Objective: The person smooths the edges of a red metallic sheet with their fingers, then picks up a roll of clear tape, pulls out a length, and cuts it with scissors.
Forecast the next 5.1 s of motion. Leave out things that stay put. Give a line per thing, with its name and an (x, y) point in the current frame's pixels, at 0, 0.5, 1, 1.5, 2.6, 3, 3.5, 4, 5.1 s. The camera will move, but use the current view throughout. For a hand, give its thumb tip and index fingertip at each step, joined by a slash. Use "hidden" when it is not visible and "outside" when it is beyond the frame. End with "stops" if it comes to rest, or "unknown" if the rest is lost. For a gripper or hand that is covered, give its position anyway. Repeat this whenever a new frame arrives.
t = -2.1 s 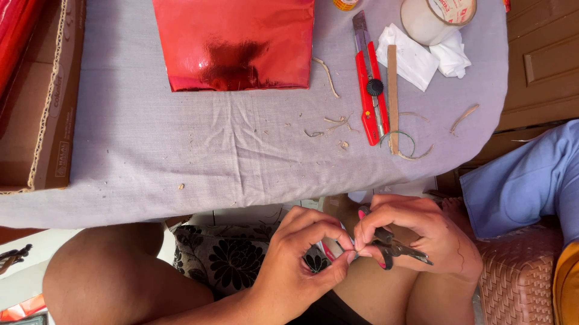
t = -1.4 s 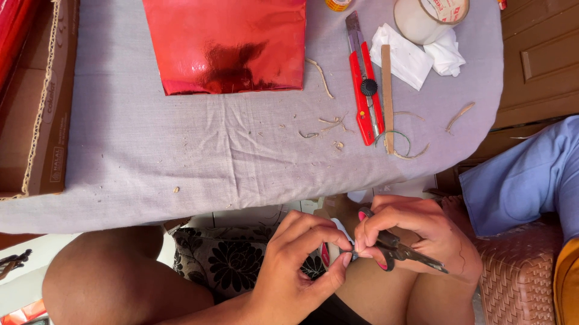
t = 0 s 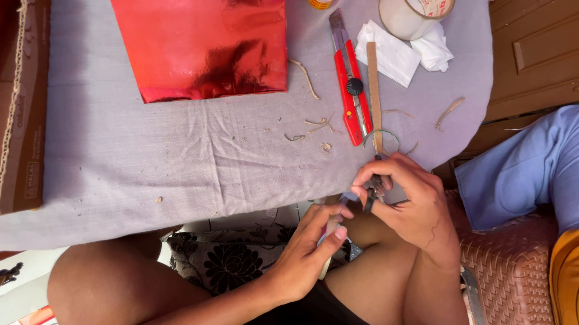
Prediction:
black scissors with pink-lined handles: (375, 187) (379, 188) (391, 218) (377, 218) (369, 223) (320, 221) (254, 203) (266, 207) (283, 238)
narrow roll of clear tape: (328, 244) (329, 248) (328, 248) (327, 248) (325, 262) (281, 263) (245, 263) (244, 273) (230, 284)
left hand: (342, 230)/(353, 218) (339, 214)/(352, 223) (340, 212)/(356, 229) (340, 212)/(355, 229) (340, 252)/(352, 247) (303, 280)/(306, 231) (255, 243)/(256, 216) (251, 244)/(265, 246) (241, 238)/(260, 257)
right hand: (355, 184)/(363, 184) (366, 201)/(371, 171) (394, 242)/(417, 230) (381, 240)/(405, 231) (347, 238)/(347, 222) (297, 229)/(301, 221) (267, 189)/(243, 193) (258, 218)/(259, 195) (290, 263)/(315, 246)

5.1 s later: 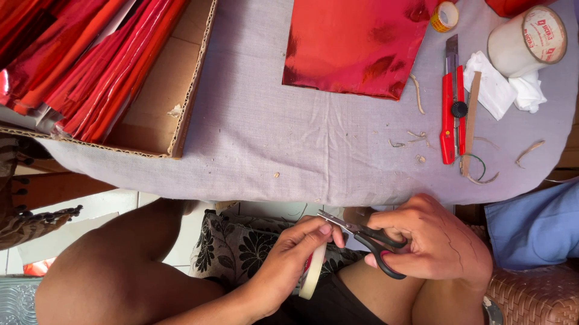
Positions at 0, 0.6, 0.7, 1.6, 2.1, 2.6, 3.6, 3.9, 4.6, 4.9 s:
black scissors with pink-lined handles: (364, 235) (395, 239) (365, 235) (361, 241) (354, 238) (406, 261) (482, 254) (559, 221) (553, 138) (541, 157)
narrow roll of clear tape: (311, 267) (307, 266) (306, 266) (304, 271) (302, 269) (308, 273) (418, 280) (478, 231) (480, 142) (478, 145)
left hand: (328, 227)/(341, 248) (324, 224)/(336, 245) (324, 223)/(335, 246) (327, 231)/(338, 254) (325, 229)/(335, 252) (330, 242)/(342, 255) (448, 294)/(450, 246) (455, 287)/(440, 215) (437, 272)/(441, 251) (430, 274)/(433, 254)
right hand: (369, 259)/(399, 248) (368, 255)/(367, 222) (354, 235)/(353, 206) (367, 268)/(399, 258) (359, 263)/(393, 254) (391, 283)/(384, 255) (466, 273)/(447, 244) (502, 207)/(534, 199) (516, 133)/(540, 133) (532, 154)/(560, 126)

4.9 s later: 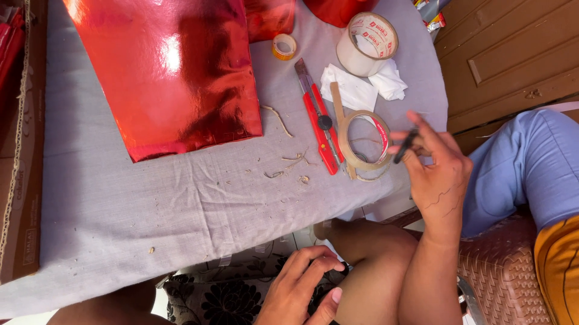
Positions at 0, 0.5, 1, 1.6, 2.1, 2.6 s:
black scissors with pink-lined handles: (407, 143) (380, 143) (370, 149) stops
left hand: (338, 291)/(343, 267) (336, 290)/(337, 268) (329, 291)/(335, 281) (321, 291)/(328, 283) (251, 250)/(264, 243) (209, 220)/(226, 216)
right hand: (401, 142)/(408, 112) (401, 154)/(391, 137) (345, 196)/(339, 189) (357, 217)/(358, 222) (336, 206)/(335, 211) (352, 221)/(356, 226)

